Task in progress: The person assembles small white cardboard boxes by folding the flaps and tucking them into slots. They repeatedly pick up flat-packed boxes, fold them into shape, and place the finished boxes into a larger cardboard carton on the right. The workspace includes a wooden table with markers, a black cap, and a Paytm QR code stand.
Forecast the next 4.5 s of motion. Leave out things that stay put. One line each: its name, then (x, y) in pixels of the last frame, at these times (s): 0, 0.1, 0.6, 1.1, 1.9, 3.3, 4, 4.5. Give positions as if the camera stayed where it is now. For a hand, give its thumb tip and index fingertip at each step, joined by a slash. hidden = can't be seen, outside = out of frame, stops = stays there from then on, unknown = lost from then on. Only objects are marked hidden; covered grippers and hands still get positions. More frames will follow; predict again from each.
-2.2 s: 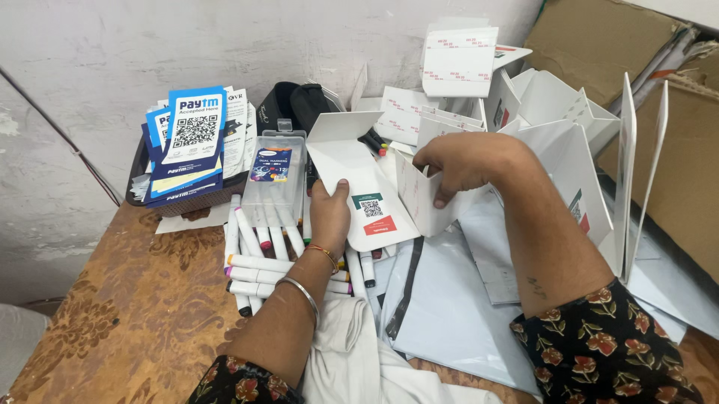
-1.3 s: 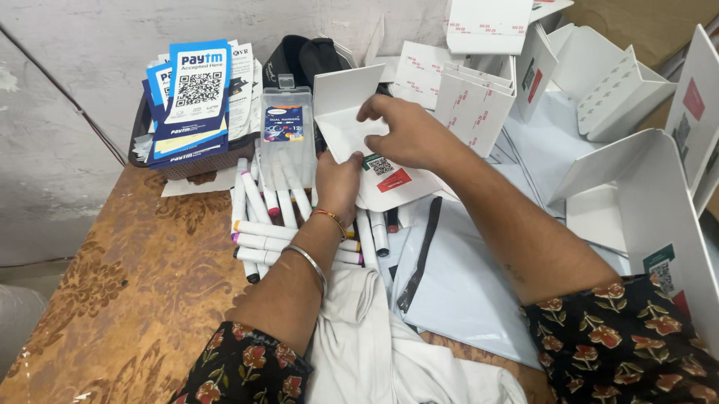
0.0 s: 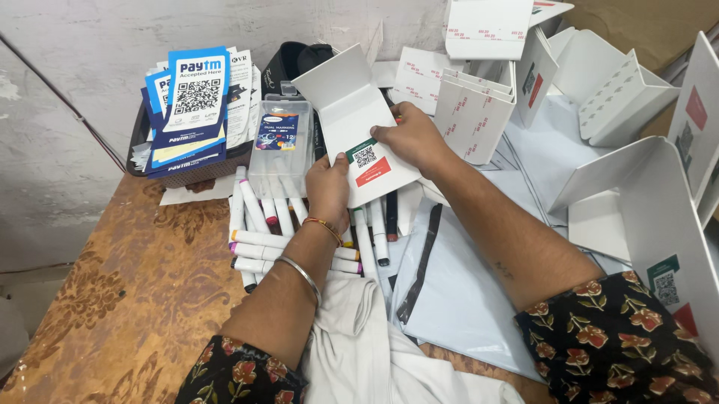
white folded QR code stand: (357, 132) (358, 130) (358, 130) (382, 122) outside outside outside hidden
left hand: (341, 153)/(349, 153) (341, 154)/(349, 154) (349, 149)/(348, 139) (341, 127)/(337, 128) outside outside outside (418, 170)/(420, 149)
right hand: (374, 131)/(392, 113) (379, 131)/(385, 114) (381, 131)/(393, 108) (379, 181)/(424, 122) outside outside outside (463, 183)/(478, 150)

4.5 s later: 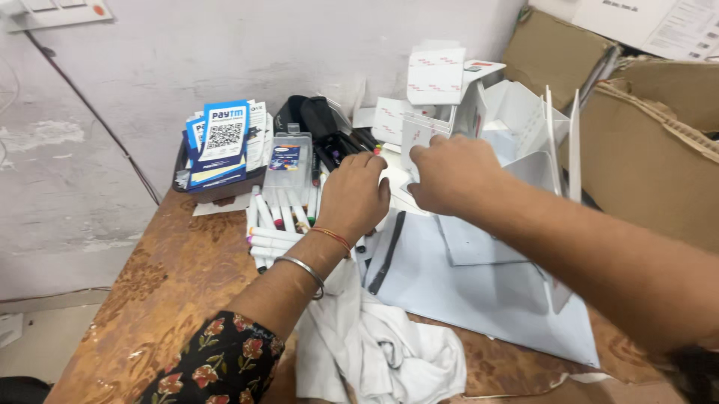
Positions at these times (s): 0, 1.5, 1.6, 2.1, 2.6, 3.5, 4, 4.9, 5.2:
white folded QR code stand: hidden (440, 132) (443, 132) (531, 74) (336, 160) (335, 185) (332, 186) (334, 193) (333, 192)
white folded QR code stand: (430, 139) (430, 139) (430, 139) (430, 139) (430, 139) (427, 140) (430, 124) (330, 186) (330, 185)
left hand: (384, 183)/(384, 168) (357, 210)/(356, 205) (357, 209)/(356, 205) (370, 205)/(347, 172) (336, 188)/(263, 159) (334, 189)/(297, 157) (330, 189)/(290, 161) (348, 200)/(299, 158) (341, 197)/(304, 163)
right hand: (415, 190)/(427, 166) (444, 147)/(442, 130) (449, 148)/(447, 132) (426, 96)/(449, 95) (287, 173)/(303, 172) (441, 145)/(444, 129) (426, 129)/(442, 125) (352, 95)/(302, 140) (357, 95)/(299, 141)

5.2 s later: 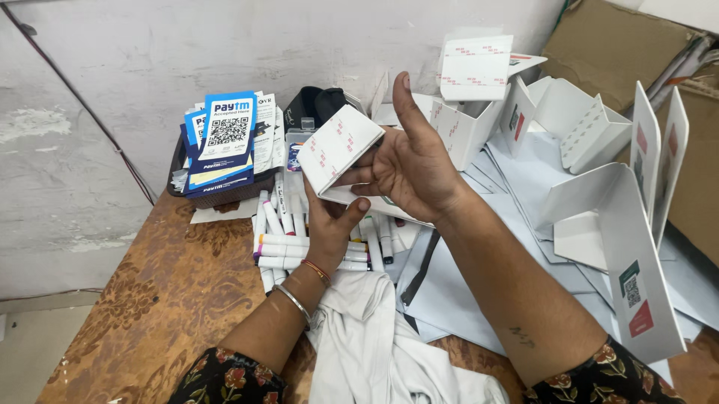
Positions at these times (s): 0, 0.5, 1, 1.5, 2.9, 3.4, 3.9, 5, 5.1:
white folded QR code stand: (357, 198) (315, 193) (310, 181) (324, 186) (335, 189) (323, 180) stops
white folded QR code stand: (359, 192) (317, 190) (312, 178) (327, 182) (336, 186) (324, 176) stops
white folded QR code stand: (458, 135) (458, 135) (458, 135) (450, 141) (335, 184) (321, 176) (325, 174) stops
white folded QR code stand: (417, 115) (417, 115) (417, 115) (417, 115) (417, 115) (417, 115) (417, 115) (397, 128) (396, 116)
left hand: (364, 203)/(319, 160) (284, 195)/(283, 167) (319, 188)/(299, 161) (336, 191)/(310, 161) (351, 193)/(330, 160) (330, 182)/(325, 158) (339, 181)/(326, 160) stops
right hand: (409, 83)/(324, 137) (396, 251)/(363, 182) (392, 224)/(363, 178) (463, 147)/(468, 124) (369, 242)/(343, 165) (369, 236)/(345, 175) (423, 149)/(428, 147) (411, 162)/(424, 120) (409, 143)/(431, 102)

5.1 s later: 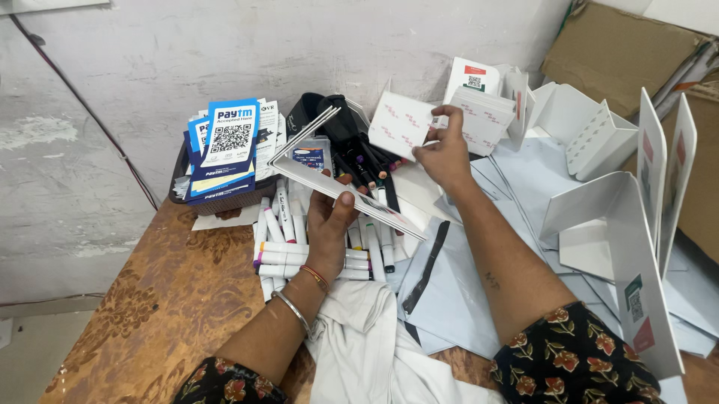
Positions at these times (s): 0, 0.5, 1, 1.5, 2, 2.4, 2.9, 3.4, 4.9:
white folded QR code stand: (331, 190) (328, 188) (327, 193) (322, 198) (317, 192) (331, 198) (382, 152) (413, 156) outside
white folded QR code stand: (333, 186) (329, 186) (328, 190) (323, 196) (319, 189) (333, 196) (382, 150) (413, 156) outside
white folded QR code stand: (334, 183) (330, 183) (329, 187) (325, 193) (320, 187) (334, 194) (383, 148) (412, 158) outside
white folded QR code stand: (402, 126) (344, 145) (335, 156) (342, 192) (328, 187) (342, 194) (386, 151) (412, 163) hidden
left hand: (347, 194)/(330, 172) (352, 194)/(333, 170) (352, 198)/(338, 174) (333, 193)/(330, 175) (333, 192)/(321, 173) (348, 201)/(329, 175) (364, 205)/(319, 168) (387, 225)/(366, 184) outside
right hand: (415, 151)/(437, 111) (357, 161)/(374, 115) (333, 165)/(354, 110) (423, 234)/(388, 194) (410, 221)/(384, 187) (403, 234)/(376, 194) (404, 210)/(416, 115) (447, 169)/(449, 160) outside

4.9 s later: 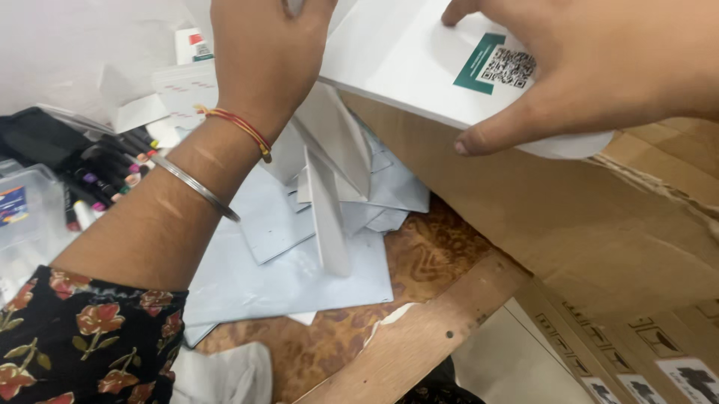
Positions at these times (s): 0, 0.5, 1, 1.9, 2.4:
white folded QR code stand: (421, 73) (519, 33) (510, 80) (464, 109) (458, 105)
white folded QR code stand: (421, 70) (520, 30) (511, 76) (465, 106) (458, 104)
white folded QR code stand: (421, 66) (521, 26) (511, 73) (465, 104) (458, 103)
white folded QR code stand: (421, 62) (522, 21) (513, 69) (466, 101) (457, 101)
left hand: outside/(310, 0) outside (477, 29)/(468, 16) (450, 57)/(448, 54) (350, 35)/(347, 37)
right hand: (471, 148)/(471, 20) (554, 90)/outside (549, 113)/(521, 57) (503, 160)/(495, 124) (506, 130)/(516, 110)

